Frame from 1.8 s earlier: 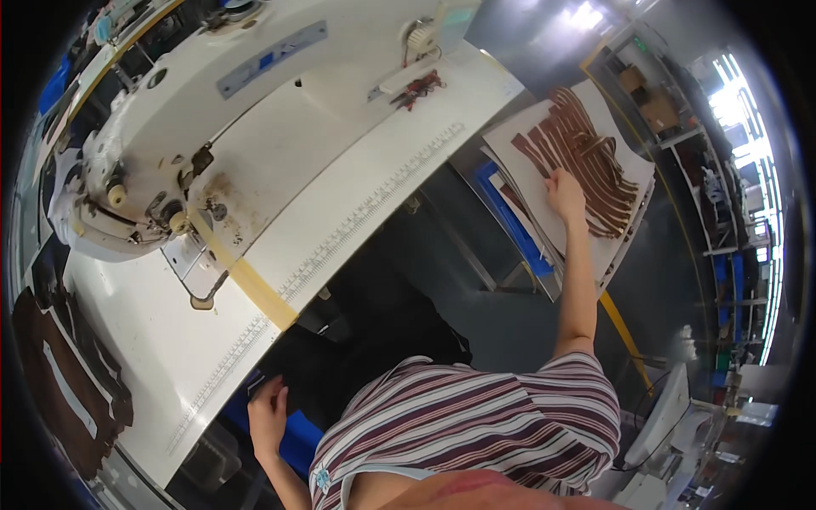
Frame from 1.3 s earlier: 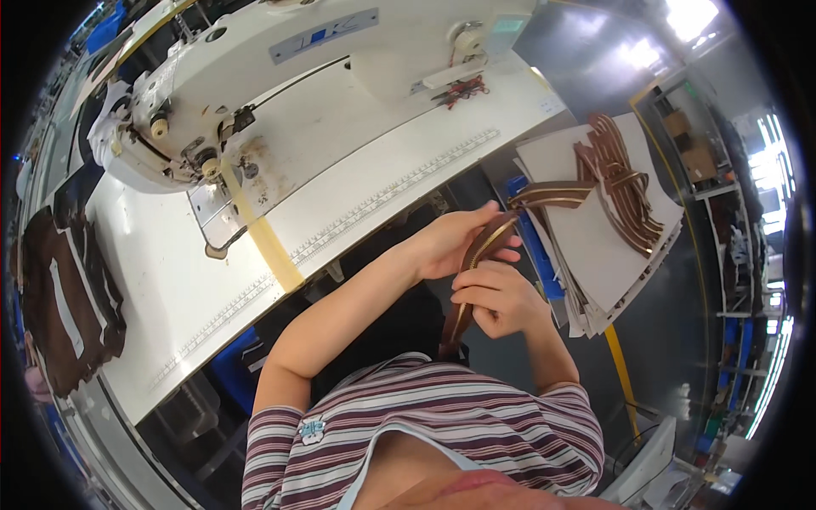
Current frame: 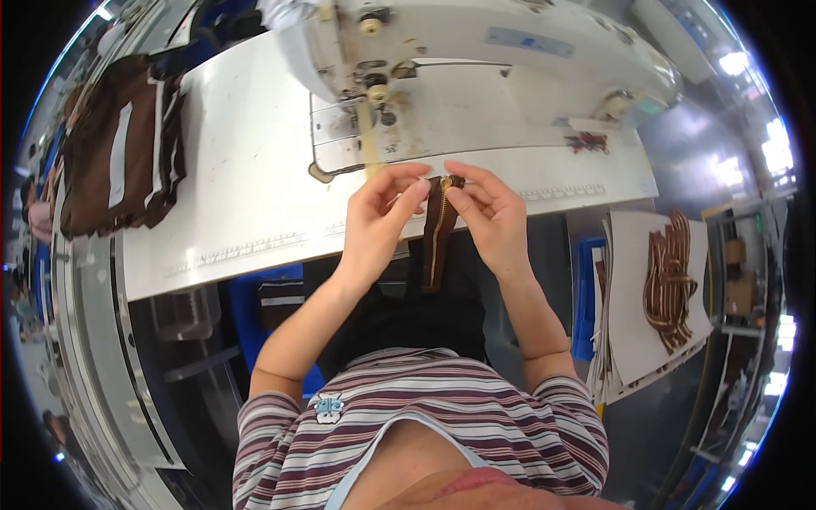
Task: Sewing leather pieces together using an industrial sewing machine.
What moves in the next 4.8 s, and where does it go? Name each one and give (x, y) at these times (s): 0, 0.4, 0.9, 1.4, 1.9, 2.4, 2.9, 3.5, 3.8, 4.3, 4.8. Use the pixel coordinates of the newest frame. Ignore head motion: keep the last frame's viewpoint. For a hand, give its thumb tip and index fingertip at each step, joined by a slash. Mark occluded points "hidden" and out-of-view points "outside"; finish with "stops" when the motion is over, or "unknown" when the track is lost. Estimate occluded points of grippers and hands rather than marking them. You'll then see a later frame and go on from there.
brown zipper with gold teeth: (437, 232) (369, 266) (381, 260) (335, 228) (290, 249) (322, 227) (348, 211) (394, 270) (396, 218) (354, 238) (372, 202)
brown fabric panel with white strips: (112, 150) (112, 150) (112, 150) (127, 118) (182, 202) (246, 347) (246, 206) (288, 267) (289, 241) (276, 241) (303, 237)
brown fabric panel with white strips: hidden hidden hidden hidden (102, 214) (80, 183) (95, 187) stops
left hand: (422, 190)/(425, 171) (320, 238)/(322, 241) (175, 209)/(164, 175) (81, 131)/(86, 113) (88, 155)/(74, 146) unknown
right hand: (450, 191)/(446, 173) (386, 309)/(387, 294) (369, 261)/(361, 264) (324, 214)/(312, 207) (244, 180)/(217, 168) (252, 337)/(243, 333) (297, 137)/(306, 157) (398, 260)/(392, 270) (375, 185)/(363, 188) (337, 212)/(324, 212) (361, 142)/(364, 145)

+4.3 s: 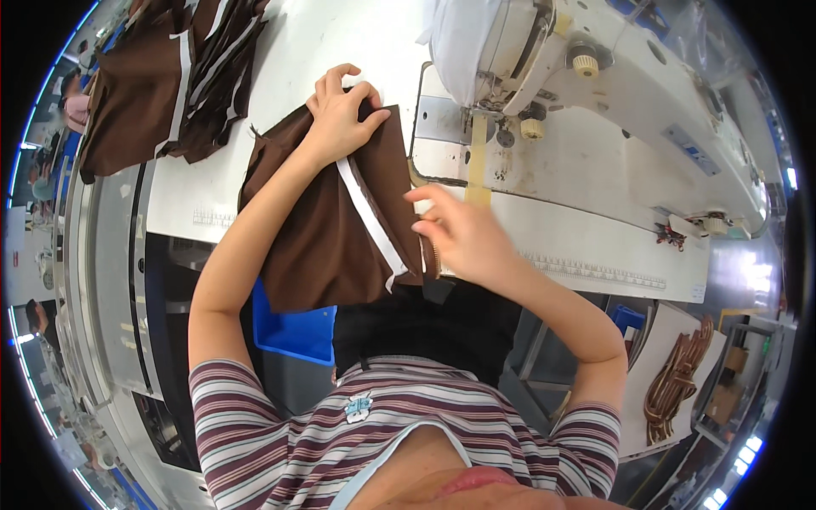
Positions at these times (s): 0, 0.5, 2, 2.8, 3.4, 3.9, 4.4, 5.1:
brown zipper with gold teeth: (430, 252) (460, 220) (461, 216) (460, 217) (462, 215) (465, 208) (462, 215) (457, 214)
brown fabric panel with white strips: (331, 210) (368, 224) (373, 225) (376, 225) (372, 216) (371, 215) (361, 190) (356, 186)
left hand: (379, 110)/(369, 91) (448, 139)/(446, 135) (454, 138)/(456, 130) (444, 133)/(436, 119) (444, 121)/(457, 113) (426, 139)/(455, 129) (407, 288)/(397, 268) (354, 277)/(363, 263)
right hand: (423, 222)/(409, 215) (471, 149)/(470, 151) (471, 143)/(472, 148) (482, 174)/(469, 155) (486, 174)/(477, 147) (566, 121)/(569, 116) (478, 281)/(461, 259) (463, 280)/(451, 273)

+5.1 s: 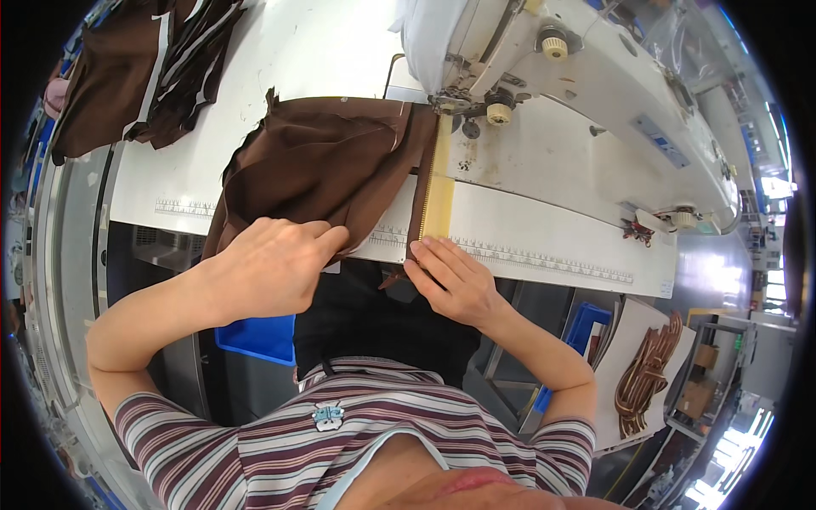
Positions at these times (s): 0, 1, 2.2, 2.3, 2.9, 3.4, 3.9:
brown fabric panel with white strips: (319, 172) (334, 182) stops
gray tool drawer: hidden hidden (194, 260) (194, 262) (202, 232) hidden hidden
blue-handled screwdriver: hidden hidden (172, 248) (177, 257) (323, 283) (579, 307) (497, 254)
left hand: (313, 263)/(322, 249) (227, 303)/(199, 297) (183, 290)/(192, 273) (184, 291)/(194, 274) (178, 236)/(187, 223) (118, 243)/(120, 219) (522, 157)/(525, 160)
right hand: (425, 271)/(413, 263) (481, 246)/(461, 242) (173, 227)/(169, 228) (184, 241)/(181, 240) (156, 368)/(152, 378) (625, 348)/(603, 325) (493, 294)/(509, 239)

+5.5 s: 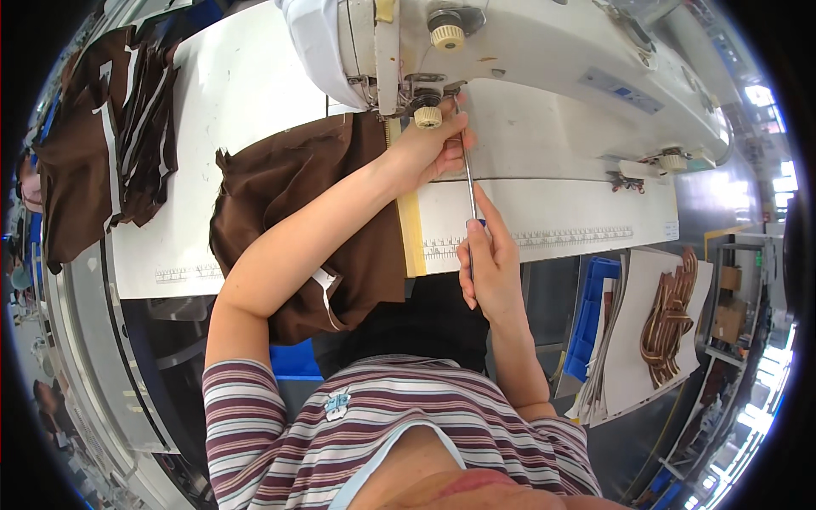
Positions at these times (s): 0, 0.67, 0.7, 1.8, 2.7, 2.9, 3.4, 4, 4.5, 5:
blue-handled screwdriver: (478, 224) (479, 221) (481, 221) (469, 162) (488, 188) (481, 236) (473, 222) (478, 225) (513, 201) (473, 161)
left hand: (465, 116)/(471, 104) (432, 111)/(443, 107) (432, 112)/(442, 109) (427, 113)/(444, 105) (427, 117)/(438, 108) (448, 117)/(456, 113) (455, 113)/(465, 109) (462, 114)/(473, 111) (423, 107)/(438, 106) (428, 115)/(443, 105)
right hand: (472, 223)/(471, 189) (468, 226)/(479, 187) (474, 224)/(479, 190) (488, 148)/(463, 130) (509, 177)/(489, 153) (493, 222)/(476, 194) (464, 226)/(476, 186) (489, 228)/(473, 194) (509, 205)/(507, 177) (490, 158)/(475, 136)

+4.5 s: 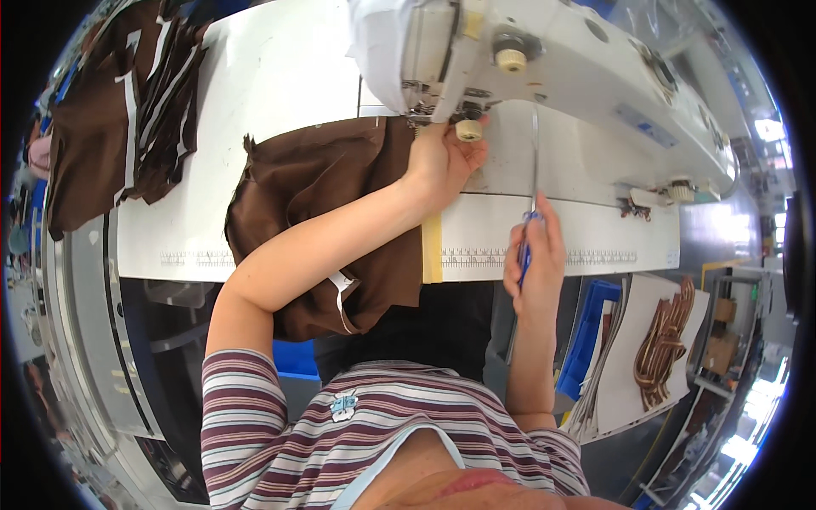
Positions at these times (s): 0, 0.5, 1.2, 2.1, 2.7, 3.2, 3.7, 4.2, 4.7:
blue-handled screwdriver: (530, 218) (496, 177) (499, 177) (508, 241) (504, 238) (509, 240) (496, 238) stops
left hand: (452, 119)/(466, 120) (455, 128)/(471, 119) (453, 129)/(466, 119) (491, 132)/(499, 130) (483, 128)/(494, 129) (447, 128)/(462, 118) (484, 138)/(487, 131) (480, 138)/(486, 126) (484, 135)/(487, 133)
right hand: (526, 222)/(525, 195) (512, 175)/(498, 153) (513, 178)/(498, 154) (499, 260)/(520, 238) (497, 256)/(518, 233) (523, 245)/(503, 232) (504, 250)/(495, 231) (487, 262)/(510, 231) (514, 245)/(503, 221)

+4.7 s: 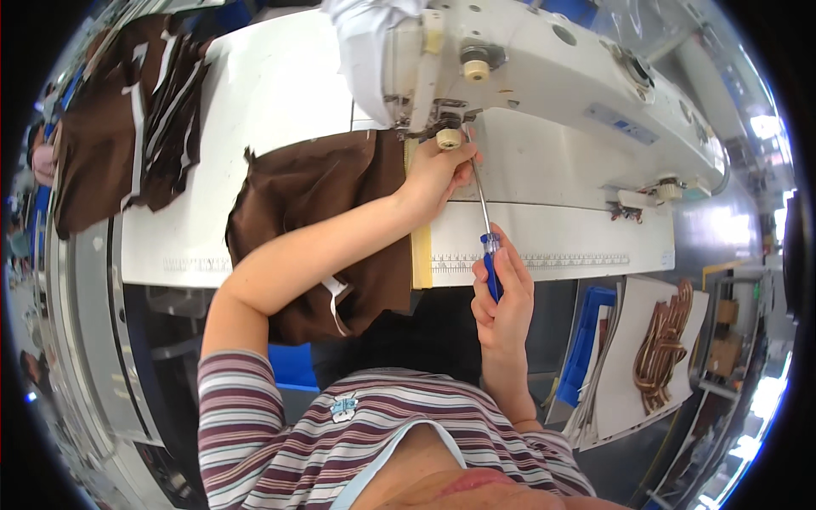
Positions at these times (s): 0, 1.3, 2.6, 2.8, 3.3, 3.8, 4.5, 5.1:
brown fabric panel with white strips: (321, 214) (321, 214) (321, 214) (321, 214) (321, 214) (321, 214) (318, 208) (300, 97)
left hand: (474, 145)/(477, 142) (187, 336)/(189, 308) (280, 175)/(286, 166) (283, 196)/(289, 187) (285, 236)/(291, 225) (272, 362)/(281, 345) (301, 290)/(308, 285) (272, 63)/(273, 56)
right hand: (504, 248)/(493, 227) (209, 329)/(200, 334) (273, 308)/(204, 276) (271, 309)/(202, 276) (270, 310)/(200, 277) (260, 254)/(236, 231) (412, 282)/(397, 280) (415, 296)/(400, 283)

